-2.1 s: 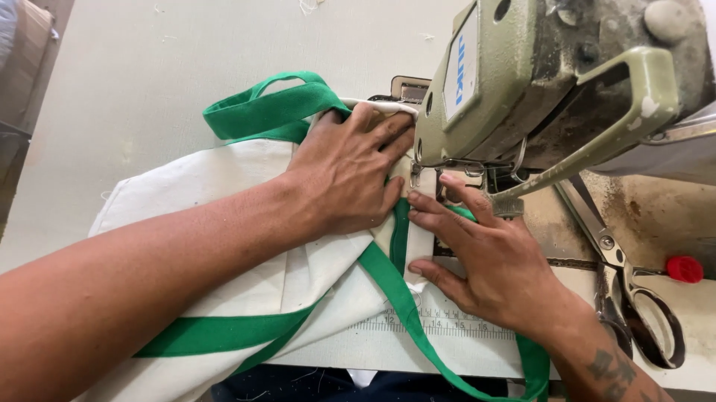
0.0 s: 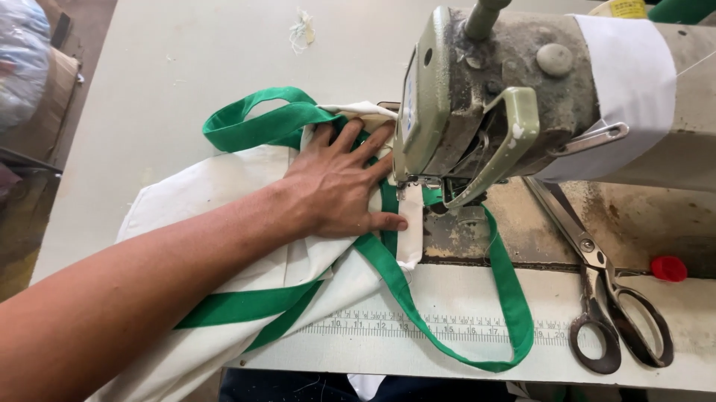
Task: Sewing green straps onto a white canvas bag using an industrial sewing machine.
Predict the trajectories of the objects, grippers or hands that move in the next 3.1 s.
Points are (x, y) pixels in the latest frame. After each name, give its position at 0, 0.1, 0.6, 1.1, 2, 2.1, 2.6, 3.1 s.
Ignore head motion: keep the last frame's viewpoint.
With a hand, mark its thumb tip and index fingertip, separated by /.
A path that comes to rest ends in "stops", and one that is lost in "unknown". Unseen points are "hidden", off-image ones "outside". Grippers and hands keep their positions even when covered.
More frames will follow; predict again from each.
white canvas bag with green straps: (289, 248) (288, 249) (271, 286) (215, 318) (228, 352) (229, 351) stops
large metal scissors: (592, 254) (592, 254) (592, 254) (592, 254) (429, 286) (420, 290) (423, 287) (417, 291)
left hand: (410, 226)/(403, 152) (409, 227)/(402, 149) (397, 265)/(393, 172) (358, 346)/(358, 239) (313, 277)/(380, 266) (309, 276)/(380, 263) (314, 279)/(381, 259) (322, 274)/(384, 254)

